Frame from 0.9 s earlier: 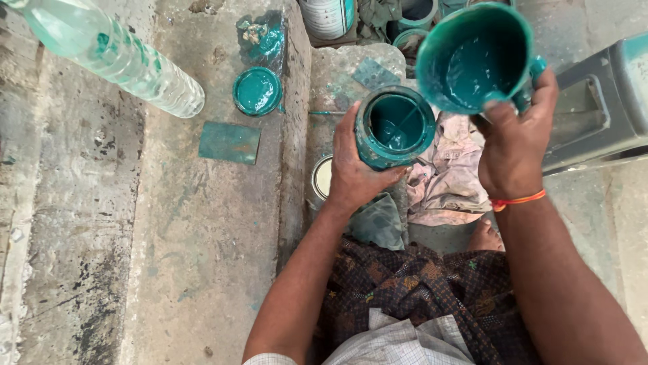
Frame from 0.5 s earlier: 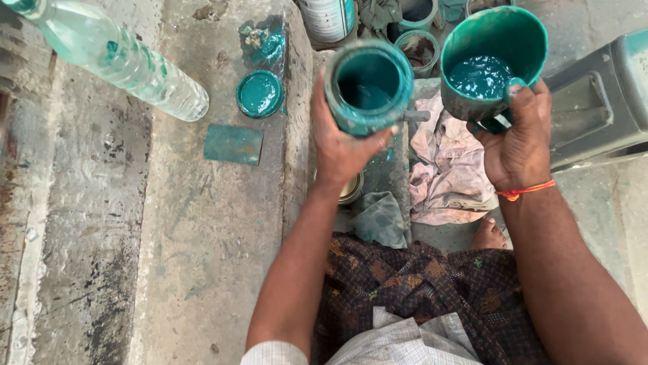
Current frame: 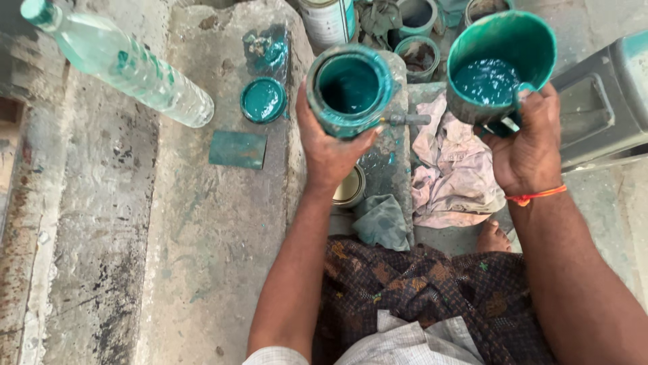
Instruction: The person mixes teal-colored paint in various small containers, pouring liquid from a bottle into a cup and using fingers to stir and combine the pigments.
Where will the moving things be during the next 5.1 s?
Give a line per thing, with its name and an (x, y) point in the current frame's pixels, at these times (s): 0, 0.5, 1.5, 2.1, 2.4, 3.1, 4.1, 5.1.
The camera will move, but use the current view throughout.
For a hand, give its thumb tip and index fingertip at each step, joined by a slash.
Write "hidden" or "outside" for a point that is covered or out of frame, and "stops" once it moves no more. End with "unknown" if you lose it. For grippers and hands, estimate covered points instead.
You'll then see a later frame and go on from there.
teal-stained paint jar: (349, 91) (370, 105) (382, 46) (412, 56) (386, 50) (392, 115) (406, 122) (365, 53)
green plastic mug: (499, 68) (492, 69) (422, 111) (424, 124) (429, 108) (467, 73) (474, 64) (423, 100)
left hand: (386, 133)/(314, 83) (390, 139)/(321, 86) (381, 58)/(421, 35) (413, 74)/(456, 64) (368, 73)/(431, 32) (403, 154)/(359, 91) (419, 158)/(371, 97) (359, 76)/(405, 25)
right hand: (528, 94)/(530, 69) (520, 98)/(523, 74) (449, 119)/(454, 107) (451, 115)/(448, 106) (456, 116)/(451, 105) (456, 117)/(526, 60) (455, 122)/(540, 58) (444, 108)/(459, 95)

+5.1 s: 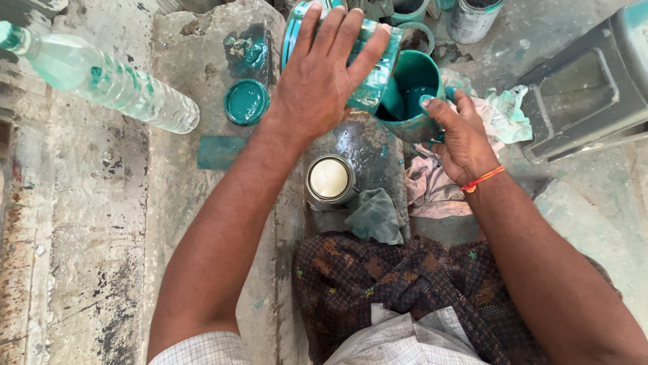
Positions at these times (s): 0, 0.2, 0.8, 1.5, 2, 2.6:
teal-stained paint jar: (344, 58) (352, 51) (378, 48) (344, 40) (348, 45) (321, 54)
green plastic mug: (412, 97) (411, 98) (404, 113) (379, 109) (380, 110) (377, 95)
left hand: (342, 80)/(379, 28) (349, 59)/(390, 28) (381, 68)/(421, 49) (348, 52)/(389, 35) (349, 63)/(389, 40) (321, 77)/(364, 28)
right hand: (431, 104)/(450, 89) (432, 104)/(449, 91) (424, 99)/(430, 88) (399, 97)/(408, 85) (400, 98)/(406, 86) (402, 104)/(405, 89)

